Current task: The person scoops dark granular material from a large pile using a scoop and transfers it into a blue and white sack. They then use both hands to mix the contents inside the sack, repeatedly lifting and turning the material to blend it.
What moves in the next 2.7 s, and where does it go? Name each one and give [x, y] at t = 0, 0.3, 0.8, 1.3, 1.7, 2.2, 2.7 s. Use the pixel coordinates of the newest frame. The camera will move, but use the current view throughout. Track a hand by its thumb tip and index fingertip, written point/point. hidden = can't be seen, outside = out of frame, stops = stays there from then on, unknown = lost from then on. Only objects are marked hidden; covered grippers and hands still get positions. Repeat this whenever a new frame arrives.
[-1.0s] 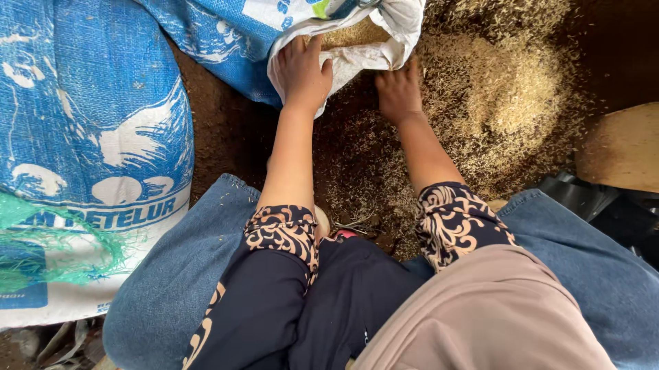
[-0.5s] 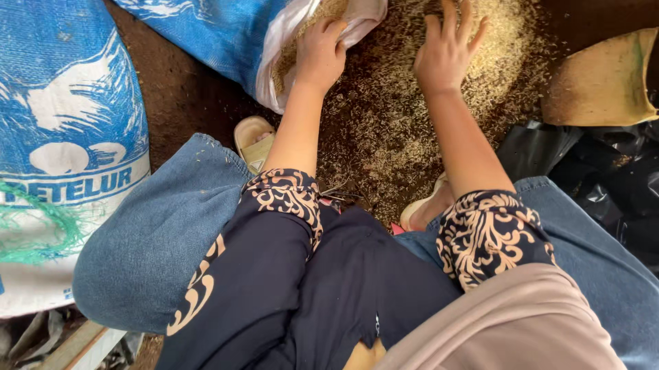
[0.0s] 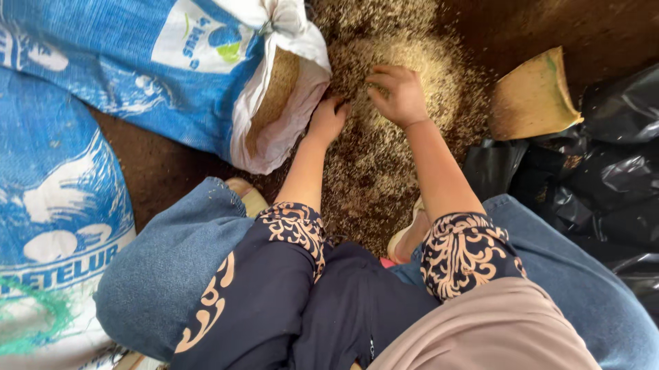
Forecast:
blue and white sack with an open mouth: [191, 72] [191, 72] [165, 47] [131, 57] [141, 58] [167, 48] [159, 70]
pile of rice husks and soil: [396, 103] [388, 92] [393, 92] [388, 94] [388, 94] [388, 94] [380, 95]
left hand: [344, 106]/[338, 96] [315, 86]/[295, 75] [264, 63]/[255, 72] [273, 120]/[269, 129] [273, 109]/[248, 113] [318, 113]/[287, 95] [330, 82]/[302, 74]
right hand: [376, 91]/[373, 78] [389, 77]/[408, 55] [324, 63]/[325, 40] [201, 91]/[199, 77] [225, 89]/[217, 72] [266, 89]/[257, 67] [455, 46]/[460, 49]

